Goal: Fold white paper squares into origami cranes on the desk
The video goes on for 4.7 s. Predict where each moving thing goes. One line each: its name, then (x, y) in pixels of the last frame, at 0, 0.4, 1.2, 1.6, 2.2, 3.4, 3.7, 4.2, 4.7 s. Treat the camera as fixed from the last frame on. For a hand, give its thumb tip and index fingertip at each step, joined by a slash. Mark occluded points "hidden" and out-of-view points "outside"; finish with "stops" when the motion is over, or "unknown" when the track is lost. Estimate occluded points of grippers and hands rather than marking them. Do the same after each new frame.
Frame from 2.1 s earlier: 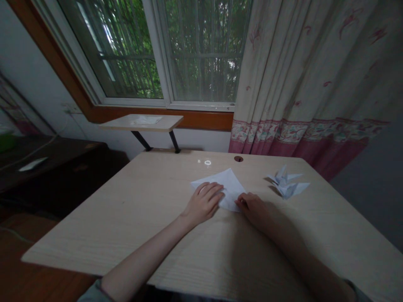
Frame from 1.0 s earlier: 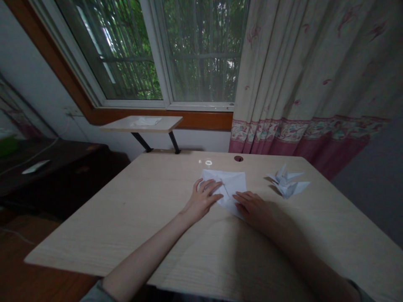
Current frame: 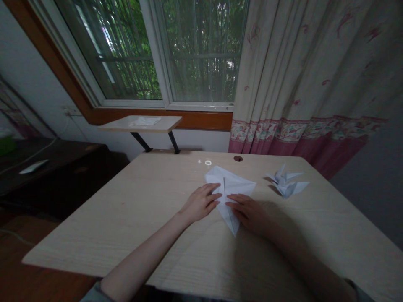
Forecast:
left hand: (218, 202)/(222, 197) (217, 202)/(222, 196) (214, 199)/(222, 194) (215, 201)/(222, 194) (217, 211)/(222, 193) (224, 235)/(222, 185) (225, 237)/(222, 187) (225, 215)/(224, 186) (212, 199)/(222, 183)

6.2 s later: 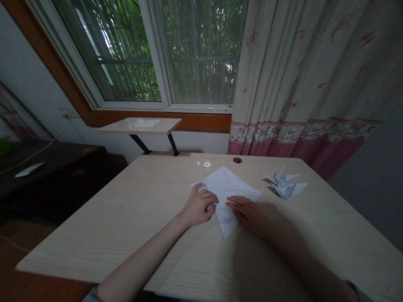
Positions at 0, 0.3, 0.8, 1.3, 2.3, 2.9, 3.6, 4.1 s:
white square paper sheet: (226, 196) (226, 196) (226, 194) (227, 194) (228, 191) (227, 188) (227, 189) (226, 193)
left hand: (214, 206)/(219, 205) (214, 208)/(222, 202) (219, 208)/(224, 201) (207, 200)/(218, 200) (221, 211)/(221, 209) (215, 199)/(218, 199) (216, 202)/(220, 196) (217, 210)/(224, 202)
right hand: (237, 211)/(226, 205) (239, 208)/(229, 203) (239, 206)/(232, 198) (240, 209)/(229, 205) (233, 220)/(228, 206) (242, 202)/(238, 191) (242, 194)/(247, 180) (240, 198)/(242, 190)

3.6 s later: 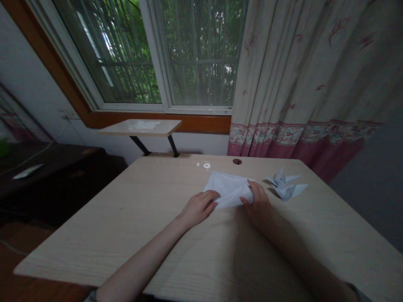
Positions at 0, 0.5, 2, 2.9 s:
white square paper sheet: (227, 190) (226, 195) (222, 201) (221, 199)
left hand: (216, 203)/(220, 197) (217, 211)/(224, 203) (221, 215)/(226, 207) (221, 214)/(228, 209)
right hand: (242, 196)/(247, 182) (240, 199)/(242, 192) (238, 203)/(236, 194) (243, 201)/(242, 204)

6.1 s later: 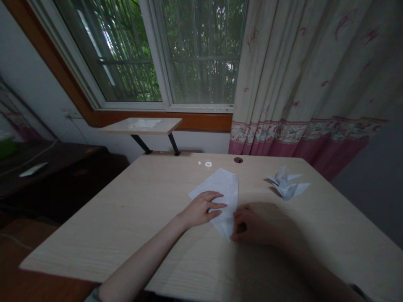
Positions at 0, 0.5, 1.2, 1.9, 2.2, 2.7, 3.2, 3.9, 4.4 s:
white square paper sheet: (222, 198) (222, 198) (221, 196) (221, 195) (221, 196) (222, 195) (224, 196) (224, 194) (224, 190)
left hand: (221, 213)/(227, 207) (221, 213)/(228, 207) (216, 206)/(227, 206) (211, 204)/(225, 205) (212, 204)/(225, 205) (213, 204)/(224, 204) (212, 205)/(223, 205) (220, 210)/(227, 205) (222, 214)/(222, 208)
right hand: (235, 238)/(240, 239) (234, 242)/(237, 242) (237, 210)/(235, 215) (240, 201)/(244, 211) (240, 201)/(243, 211) (243, 200)/(236, 199) (240, 209)/(233, 204) (241, 205)/(237, 208) (242, 201)/(241, 207)

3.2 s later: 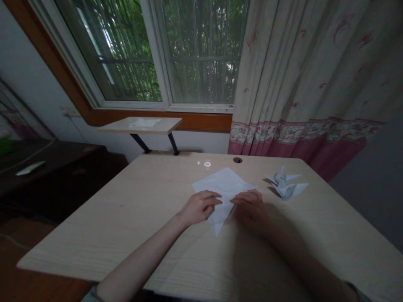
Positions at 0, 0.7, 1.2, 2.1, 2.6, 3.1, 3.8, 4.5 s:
white square paper sheet: (224, 195) (224, 194) (224, 190) (222, 188) (222, 189) (222, 189) (227, 192) (234, 196)
left hand: (211, 205)/(223, 205) (219, 210)/(226, 205) (221, 213)/(221, 208) (209, 190)/(209, 179) (216, 203)/(224, 199) (217, 205)/(226, 199) (213, 202)/(221, 198) (213, 209)/(226, 206)
right hand: (239, 208)/(232, 203) (240, 204)/(236, 208) (241, 200)/(240, 207) (240, 199)/(239, 203) (239, 201)/(237, 200) (240, 205)/(232, 196) (237, 210)/(233, 208) (241, 207)/(230, 203)

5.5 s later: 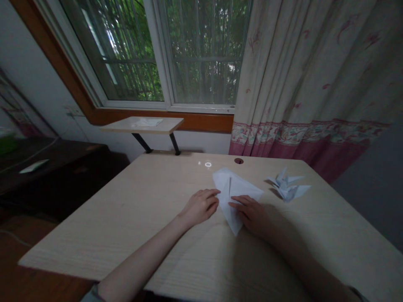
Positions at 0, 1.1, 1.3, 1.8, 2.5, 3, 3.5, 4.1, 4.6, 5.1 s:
left hand: (217, 204)/(219, 204) (217, 204)/(214, 202) (217, 205)/(215, 202) (221, 213)/(213, 210) (224, 228)/(213, 222) (227, 238)/(215, 229) (229, 240)/(216, 228) (220, 208)/(221, 209) stops

